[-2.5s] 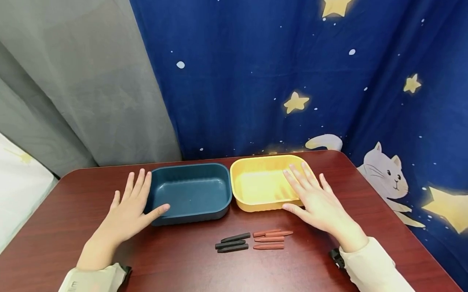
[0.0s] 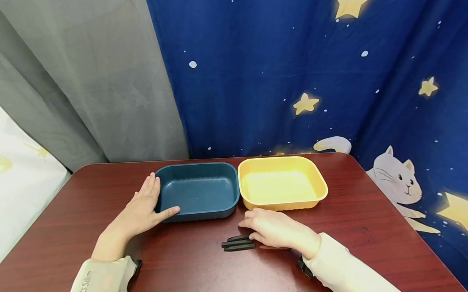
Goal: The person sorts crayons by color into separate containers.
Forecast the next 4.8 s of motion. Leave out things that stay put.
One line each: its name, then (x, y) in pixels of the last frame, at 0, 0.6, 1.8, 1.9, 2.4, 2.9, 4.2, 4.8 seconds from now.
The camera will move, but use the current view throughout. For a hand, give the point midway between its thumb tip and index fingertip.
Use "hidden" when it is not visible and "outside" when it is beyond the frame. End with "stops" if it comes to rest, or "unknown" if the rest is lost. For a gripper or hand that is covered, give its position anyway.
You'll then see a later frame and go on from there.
black crayon: (241, 238) (241, 237) (232, 232) (229, 230) (219, 213) (207, 199) (202, 204) (202, 204)
right hand: (241, 233) (245, 238) (237, 234) (233, 232) (221, 214) (211, 201) (203, 203) (202, 204)

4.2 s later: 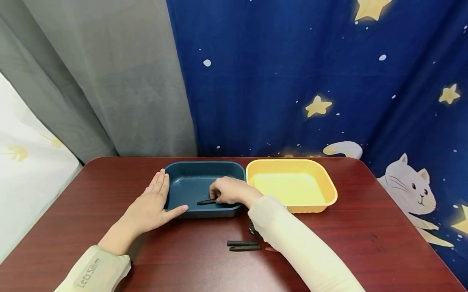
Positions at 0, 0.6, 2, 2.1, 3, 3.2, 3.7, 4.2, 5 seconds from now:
black crayon: (242, 243) (242, 243) (242, 243) (242, 243) (241, 243) (242, 244) (243, 246) (240, 246) (221, 226)
right hand: (210, 202) (210, 202) (234, 228) (235, 232) (237, 247) (239, 248) (240, 247) (238, 247) (217, 228)

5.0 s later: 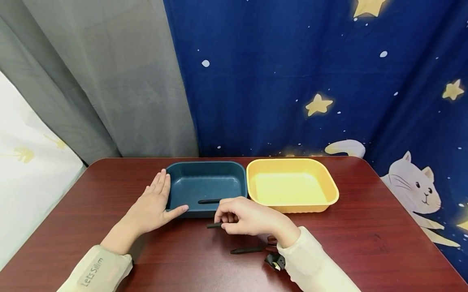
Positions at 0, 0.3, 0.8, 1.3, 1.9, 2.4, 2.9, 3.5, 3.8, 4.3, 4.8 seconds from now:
black crayon: (220, 225) (213, 213) (212, 193) (214, 192) (216, 197) stops
right hand: (216, 227) (210, 215) (206, 195) (208, 194) (211, 198) (212, 193) (227, 198) (242, 234) (244, 247) (244, 255) (239, 252)

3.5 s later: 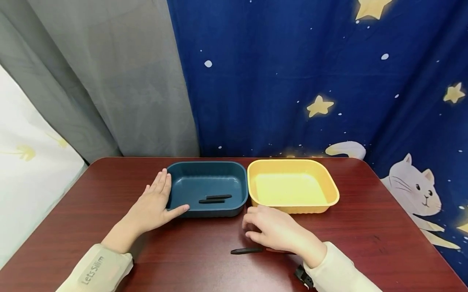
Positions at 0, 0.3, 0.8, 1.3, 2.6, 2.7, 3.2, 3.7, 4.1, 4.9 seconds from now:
black crayon: (246, 251) (246, 251) (246, 252) (241, 248) (204, 187) (204, 185) (206, 189) (208, 195) stops
right hand: (242, 234) (244, 247) (244, 255) (240, 252) (201, 189) (200, 187) (203, 192) (204, 195) (204, 196) (236, 182)

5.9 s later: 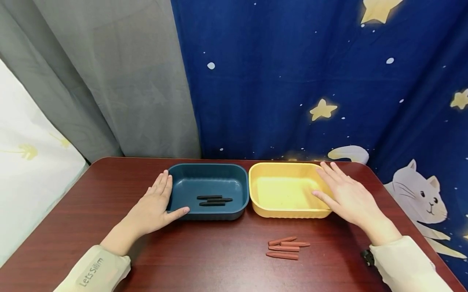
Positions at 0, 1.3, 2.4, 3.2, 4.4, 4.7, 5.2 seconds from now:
right hand: (311, 181) (319, 189) unknown

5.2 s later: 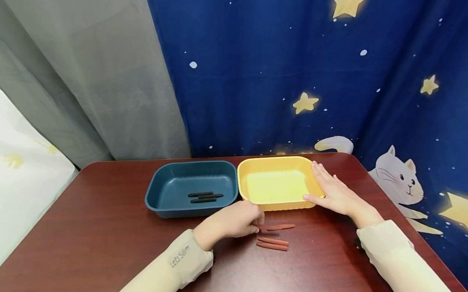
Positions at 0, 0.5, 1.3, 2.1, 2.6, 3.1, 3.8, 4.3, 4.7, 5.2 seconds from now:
red-brown crayon: (266, 227) (268, 219) (277, 190) (271, 190) (270, 196) stops
left hand: (254, 230) (254, 221) (265, 193) (257, 194) (259, 195) (269, 194) (279, 222) (282, 227) (282, 233) (277, 233)

